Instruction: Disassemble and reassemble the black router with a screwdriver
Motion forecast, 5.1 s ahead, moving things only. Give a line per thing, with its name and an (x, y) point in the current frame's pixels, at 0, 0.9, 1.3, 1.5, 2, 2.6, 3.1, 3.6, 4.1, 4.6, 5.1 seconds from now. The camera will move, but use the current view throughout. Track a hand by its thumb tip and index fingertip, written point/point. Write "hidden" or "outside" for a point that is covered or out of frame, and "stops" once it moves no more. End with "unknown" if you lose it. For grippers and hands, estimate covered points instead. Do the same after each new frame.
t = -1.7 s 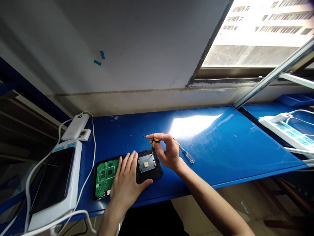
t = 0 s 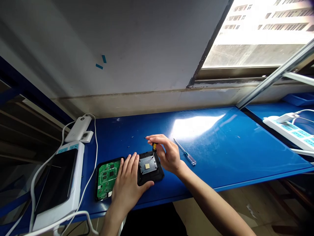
right hand: (157, 145)/(149, 142) (154, 141)/(147, 141) (153, 140)/(149, 139) (161, 137)/(152, 137) (157, 140)/(149, 140) (153, 144)/(148, 143) (153, 143)/(149, 141) (151, 144)/(148, 144) (153, 142)/(147, 141) (156, 141)/(147, 139) (156, 142)/(147, 138)

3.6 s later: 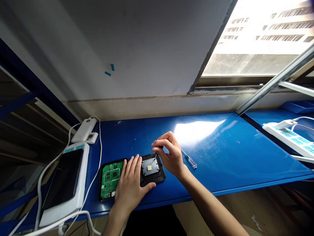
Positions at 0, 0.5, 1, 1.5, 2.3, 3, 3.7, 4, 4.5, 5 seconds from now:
black and yellow screwdriver: (158, 149) (156, 150) (156, 148) (156, 148) (161, 140) (160, 139) (167, 145) (165, 148) stops
left hand: (151, 180)/(141, 157) (151, 180)/(143, 158) (151, 180)/(144, 159) (151, 180)/(144, 159) (151, 181)/(143, 159) (152, 167)/(145, 152) (147, 172)/(142, 155) (145, 177)/(142, 159) stops
right hand: (154, 146)/(152, 145) (156, 143)/(151, 142) (159, 143)/(151, 141) (159, 143)/(151, 139) (164, 139)/(166, 133) (163, 134)/(165, 132) (168, 134)/(168, 130) (164, 139)/(164, 133) (165, 141)/(165, 134) (166, 141)/(166, 135)

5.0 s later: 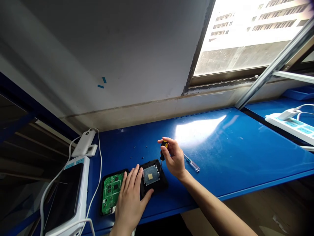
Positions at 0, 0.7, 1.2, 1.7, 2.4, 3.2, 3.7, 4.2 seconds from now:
black and yellow screwdriver: (162, 155) (162, 159) (158, 163) (158, 170) (164, 170) (160, 171) (160, 173) (158, 173)
right hand: (163, 147)/(162, 140) (167, 152)/(160, 149) (156, 161)/(153, 159) (154, 171)/(155, 166) (165, 169)/(161, 164) (166, 167)/(156, 163) (165, 169)/(156, 163) (161, 168)/(155, 165)

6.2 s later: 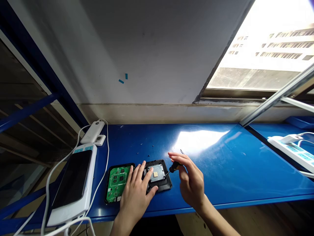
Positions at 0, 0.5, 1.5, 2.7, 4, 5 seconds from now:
black and yellow screwdriver: (173, 168) (173, 168) (176, 161) (172, 142) (159, 152) (154, 154)
left hand: (153, 184)/(152, 168) (153, 184)/(152, 167) (153, 184)/(152, 168) (162, 172)/(156, 157) (149, 185)/(148, 174) (150, 187)/(149, 175)
right hand: (180, 165)/(171, 159) (176, 166)/(171, 158) (183, 160)/(183, 152) (176, 136)/(174, 133) (156, 153)/(160, 147) (152, 155)/(153, 150)

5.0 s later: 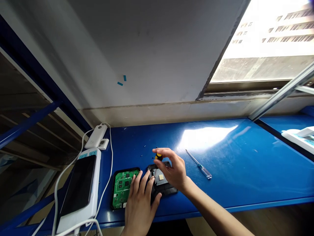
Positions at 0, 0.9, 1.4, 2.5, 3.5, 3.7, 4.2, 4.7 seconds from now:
black and yellow screwdriver: (158, 158) (156, 163) (155, 165) (153, 167) stops
right hand: (156, 159)/(157, 154) (152, 163)/(152, 161) (152, 166)/(152, 164) (151, 165)/(147, 161) (151, 166)/(149, 163) (157, 162)/(149, 159) stops

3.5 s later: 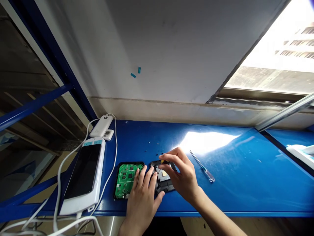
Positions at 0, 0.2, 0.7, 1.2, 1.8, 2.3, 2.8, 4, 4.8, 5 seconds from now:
black and yellow screwdriver: (163, 163) (164, 162) (163, 163) (163, 164) (164, 162) (163, 163) (162, 164) (166, 162) (170, 164) (172, 163)
right hand: (162, 162)/(160, 158) (167, 159)/(160, 155) (167, 159)/(159, 154) (166, 158)/(158, 153) (169, 157)/(160, 153) (165, 160)/(158, 156) (162, 163)/(156, 159) (166, 162)/(161, 154) (176, 162)/(173, 153) (177, 162)/(176, 152)

